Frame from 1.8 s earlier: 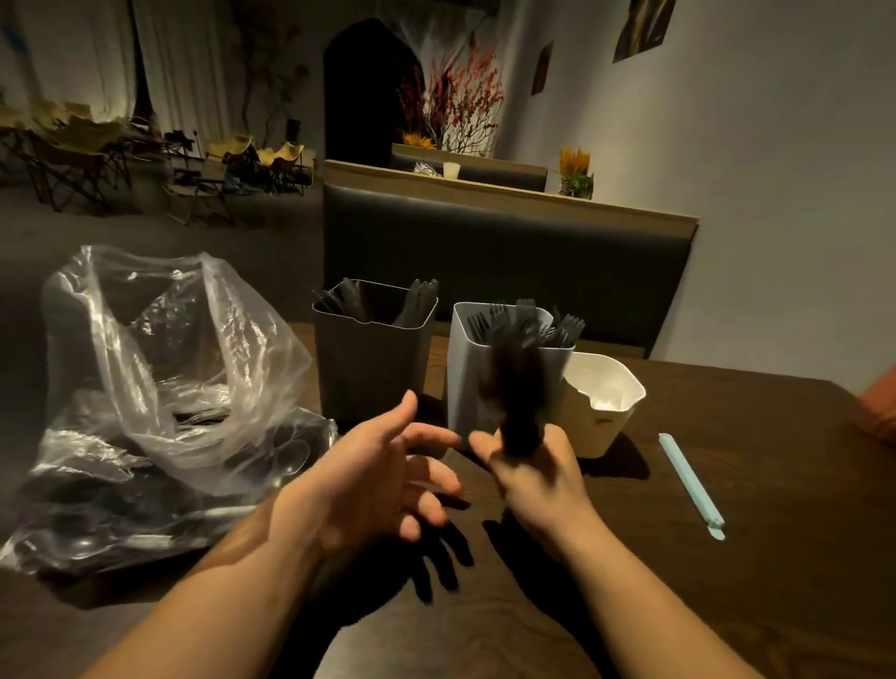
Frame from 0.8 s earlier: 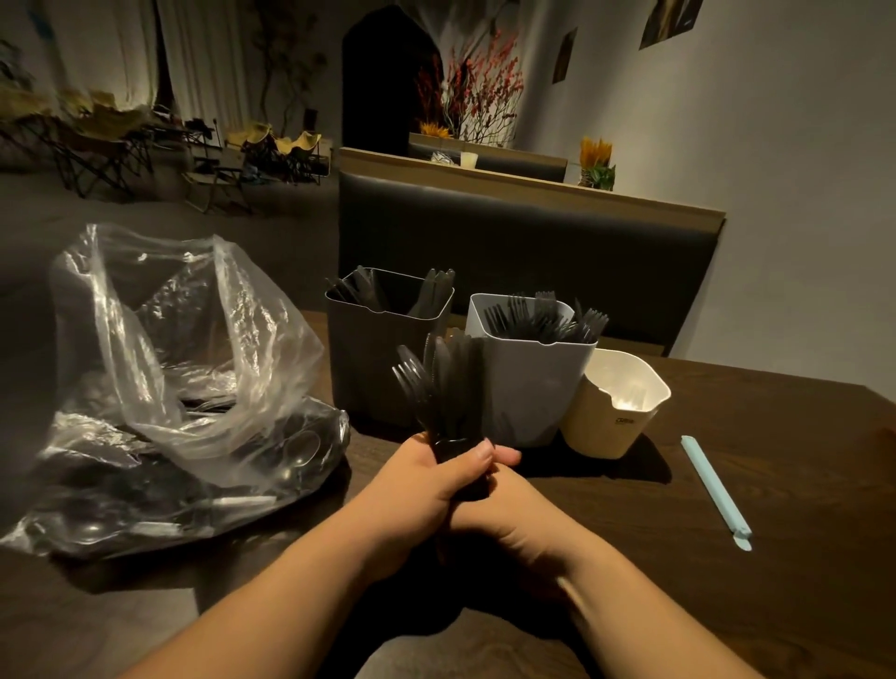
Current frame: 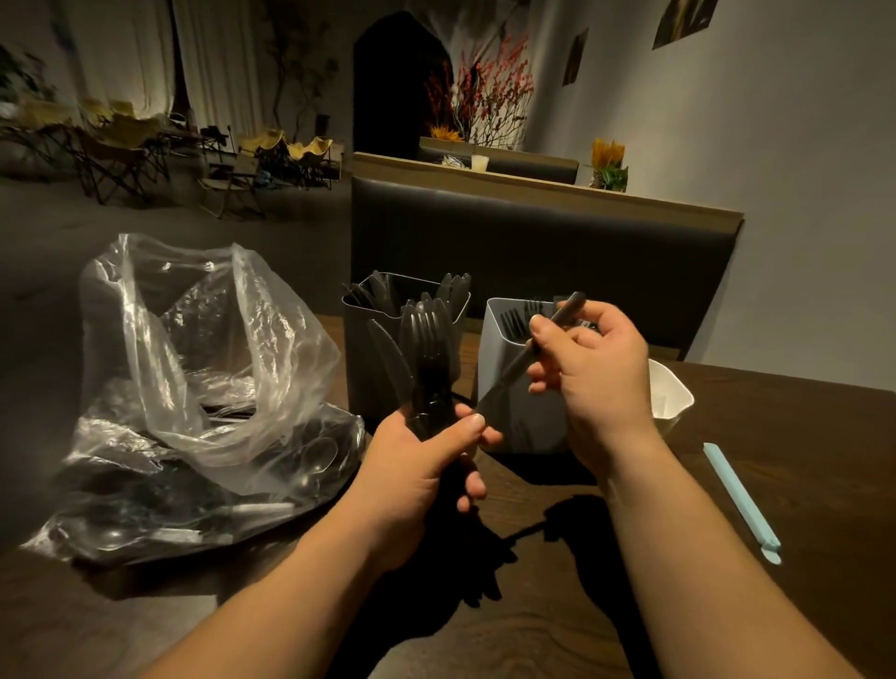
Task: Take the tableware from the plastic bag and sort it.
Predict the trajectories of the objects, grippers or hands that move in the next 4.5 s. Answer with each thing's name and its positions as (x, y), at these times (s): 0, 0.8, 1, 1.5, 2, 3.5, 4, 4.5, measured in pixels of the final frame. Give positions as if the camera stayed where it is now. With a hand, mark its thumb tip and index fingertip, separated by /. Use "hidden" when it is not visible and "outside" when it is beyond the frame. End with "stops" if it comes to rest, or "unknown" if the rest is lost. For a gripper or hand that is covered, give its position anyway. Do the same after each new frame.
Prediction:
bundle of black plastic knives: (431, 399) (431, 391) (432, 389) (440, 397) (449, 406) (417, 381) (423, 382) (435, 379)
black plastic knife: (532, 350) (548, 343) (526, 344) (645, 298) (612, 287) (500, 373) (497, 376) (489, 379)
black plastic fork: hidden hidden hidden (541, 318) (592, 310) hidden hidden hidden
left hand: (484, 422)/(482, 422) (470, 394)/(461, 435) (447, 379)/(469, 424) (463, 399)/(473, 429) (473, 410)/(475, 430) (443, 386)/(445, 375) (444, 387)/(444, 368) (456, 397)/(452, 377)
right hand: (541, 318)/(553, 309) (523, 278)/(496, 299) (499, 291)/(481, 295) (607, 239)/(603, 241) (577, 297)/(597, 273) (444, 331)/(442, 342) (445, 341)/(442, 344) (433, 346)/(434, 353)

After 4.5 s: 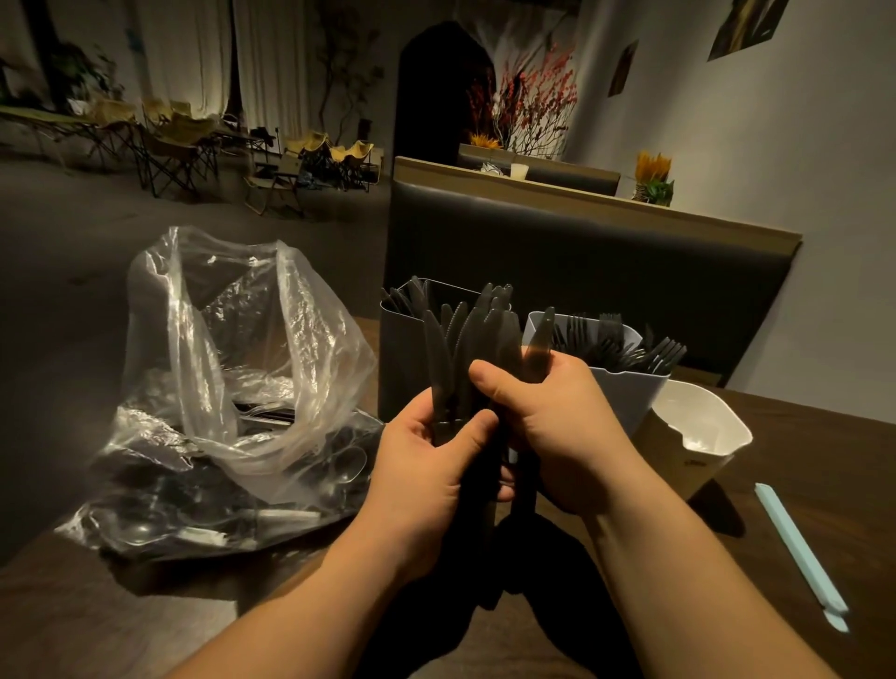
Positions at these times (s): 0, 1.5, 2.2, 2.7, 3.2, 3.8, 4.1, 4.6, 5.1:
bundle of black plastic knives: (473, 395) (466, 399) (486, 408) (474, 402) (495, 407) (529, 222) (487, 278) (475, 281) (491, 301)
left hand: (496, 416)/(491, 393) (500, 457)/(491, 389) (494, 466)/(512, 454) (492, 457)/(504, 447) (478, 470)/(489, 427) (476, 430)/(468, 438) (473, 429)/(462, 438) (460, 442)/(460, 440) (466, 440)/(467, 439)
right hand: (473, 360)/(475, 367) (409, 398)/(441, 372) (438, 389)/(453, 405) (417, 391)/(455, 399) (447, 401)/(458, 413) (499, 190)/(512, 193) (459, 279)/(477, 274) (450, 299)/(466, 295) (449, 302)/(505, 283)

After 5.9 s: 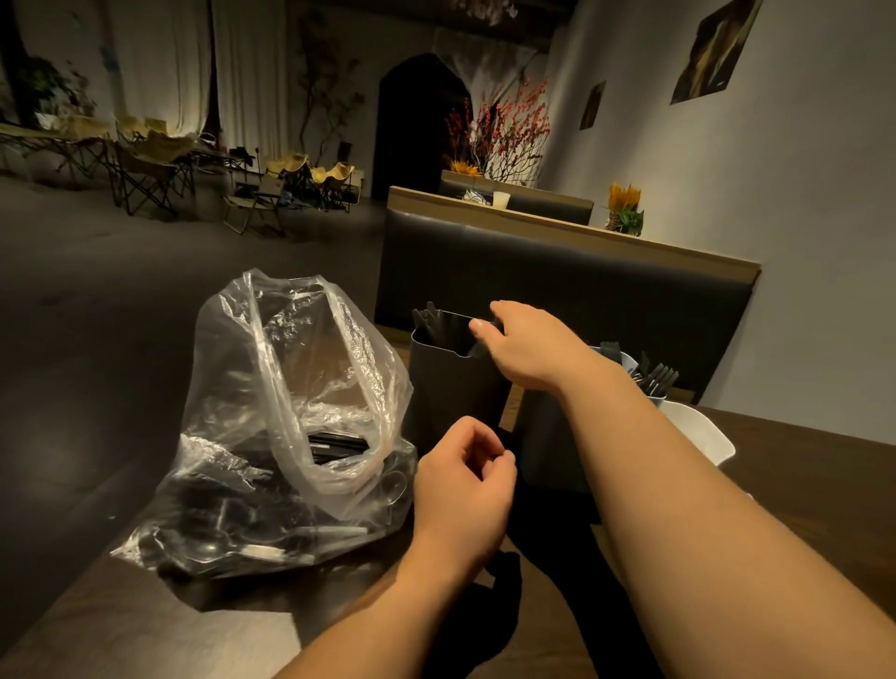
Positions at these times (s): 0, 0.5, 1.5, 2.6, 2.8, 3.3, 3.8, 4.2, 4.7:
clear plastic bag: (291, 431) (291, 431) (328, 405) (314, 378) (327, 384) (352, 433) (364, 434) (380, 434) (312, 434)
bundle of mixed black cutlery: hidden hidden hidden (268, 423) (283, 417) (314, 294) (412, 291) (453, 277) (730, 267)
clear plastic spoon: hidden hidden hidden hidden hidden hidden (399, 294) (450, 243) (760, 228)
left hand: (508, 453)/(505, 460) (480, 339)/(483, 327) (269, 578)/(257, 567) (258, 570)/(286, 471) (282, 534)/(286, 454) (322, 420)/(215, 189) (325, 390)/(258, 286) (350, 406)/(327, 351) (581, 376)/(558, 309)
right hand: (474, 323)/(490, 300) (415, 292)/(390, 272) (290, 510)/(288, 419) (282, 459)/(289, 429) (293, 447)/(295, 423) (328, 385)/(297, 336) (397, 352)/(378, 306) (426, 298)/(422, 261) (681, 262)/(680, 242)

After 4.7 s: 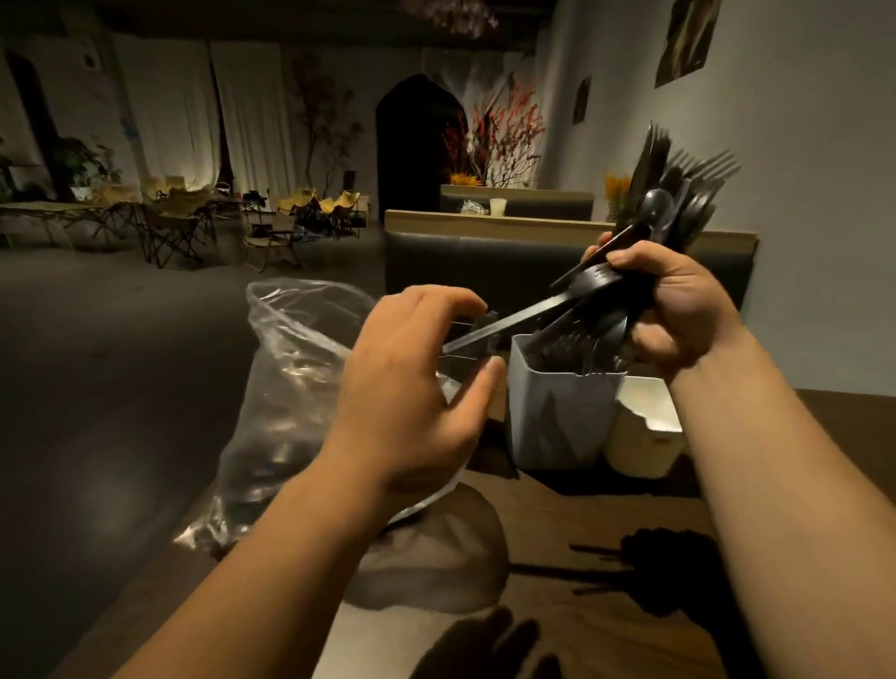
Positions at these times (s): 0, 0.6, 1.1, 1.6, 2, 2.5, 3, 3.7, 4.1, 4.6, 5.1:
bundle of mixed black cutlery: (637, 252) (637, 397) (610, 417) (595, 434) (581, 438) (566, 437) (561, 441) (557, 448) (544, 446) stops
clear plastic spoons: hidden hidden hidden hidden hidden hidden hidden (606, 456) (649, 439) (595, 436) (609, 429)
clear plastic spoon: (654, 217) (652, 362) (633, 400) (612, 430) (598, 434) (580, 443) (581, 444) (570, 447) (564, 448) (556, 447) (557, 448)
left hand: (492, 357)/(475, 307) (571, 496)/(558, 511) (603, 459)/(566, 446) (620, 510)/(586, 462) (604, 502)/(594, 470) (609, 527)/(599, 474) (601, 497)/(610, 483) (589, 500)/(601, 494) (577, 496)/(582, 504) (573, 481)/(587, 490) (574, 484)/(578, 499)
right hand: (598, 253)/(593, 237) (608, 385)/(597, 372) (591, 408)/(582, 406) (573, 438)/(558, 443) (567, 434)/(564, 425) (538, 438)/(544, 436) (535, 440)/(554, 435) (566, 417)/(559, 429) (632, 416)/(604, 428) (606, 415)/(575, 438) (610, 409)/(595, 404)

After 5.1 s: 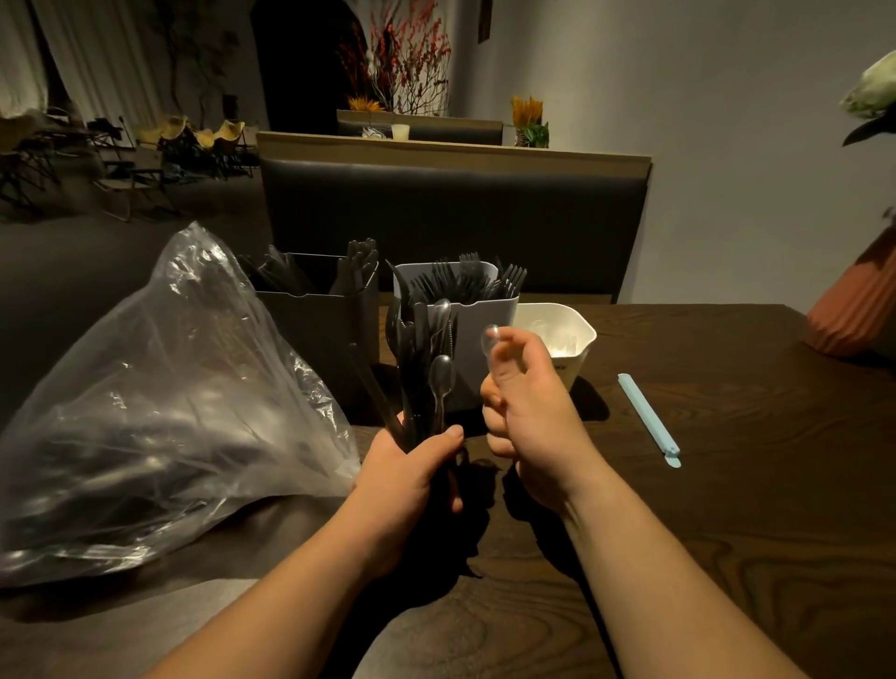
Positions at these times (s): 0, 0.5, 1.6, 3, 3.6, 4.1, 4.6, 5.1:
bundle of mixed black cutlery: (420, 392) (423, 392) (437, 385) (405, 374) (414, 379) (423, 384) stops
clear plastic spoons: (494, 361) (495, 381) (569, 305) hidden hidden hidden hidden hidden
clear plastic spoon: (441, 389) (443, 392) (457, 392) (431, 372) (476, 321) (486, 291) (567, 298) (564, 323)
left hand: (461, 427)/(467, 443) (466, 430)/(469, 440) (479, 432)/(469, 451) (452, 413)/(449, 387) (454, 414)/(447, 399) (457, 422)/(453, 412) (462, 427)/(456, 422) (460, 428)/(456, 420)
right hand: (493, 338)/(479, 334) (482, 365)/(479, 361) (595, 259)/(579, 238) (409, 374)/(441, 361) (477, 272)/(465, 257) (492, 254)/(488, 256) (587, 256)/(585, 245) (571, 276)/(573, 270)

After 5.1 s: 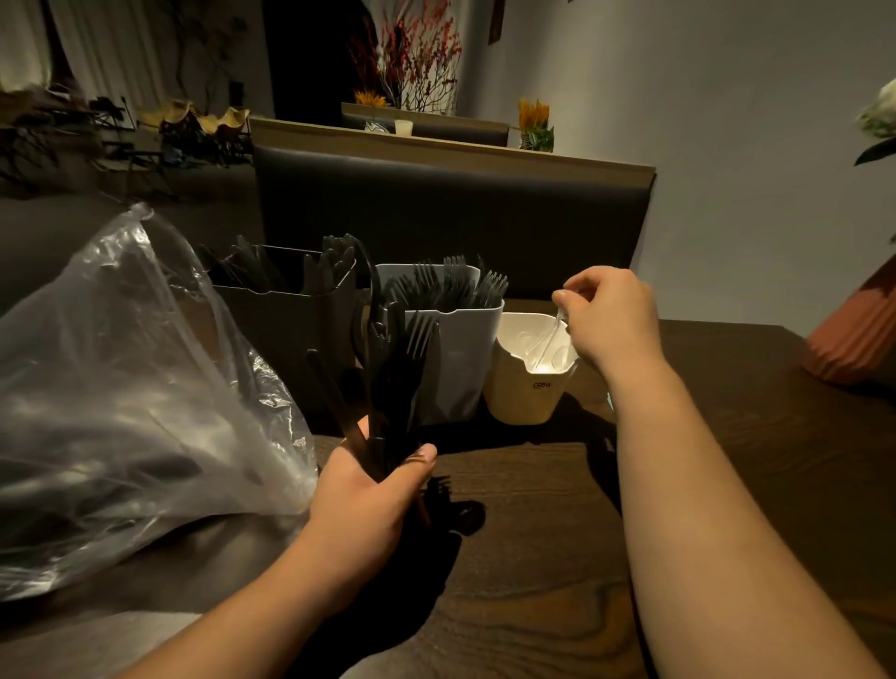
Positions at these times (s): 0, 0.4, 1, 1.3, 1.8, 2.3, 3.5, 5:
bundle of mixed black cutlery: (391, 392) (389, 391) (394, 395) (375, 385) (375, 389) (369, 385) (383, 394) (397, 408)
black plastic forks: hidden hidden hidden hidden (421, 333) (538, 202) (393, 280) (435, 291)
left hand: (429, 447)/(425, 439) (431, 443)/(427, 434) (433, 446)/(433, 460) (425, 436)/(420, 445) (416, 434)/(405, 425) (408, 431)/(396, 442) (414, 441)/(416, 429) (414, 461)/(419, 429)
right hand: (562, 287)/(565, 280) (542, 321)/(548, 307) (483, 280)/(482, 288) (408, 333)/(407, 317) (423, 254)/(429, 264) (630, 126)/(627, 121) (384, 246)/(395, 243) (438, 252)/(423, 268)

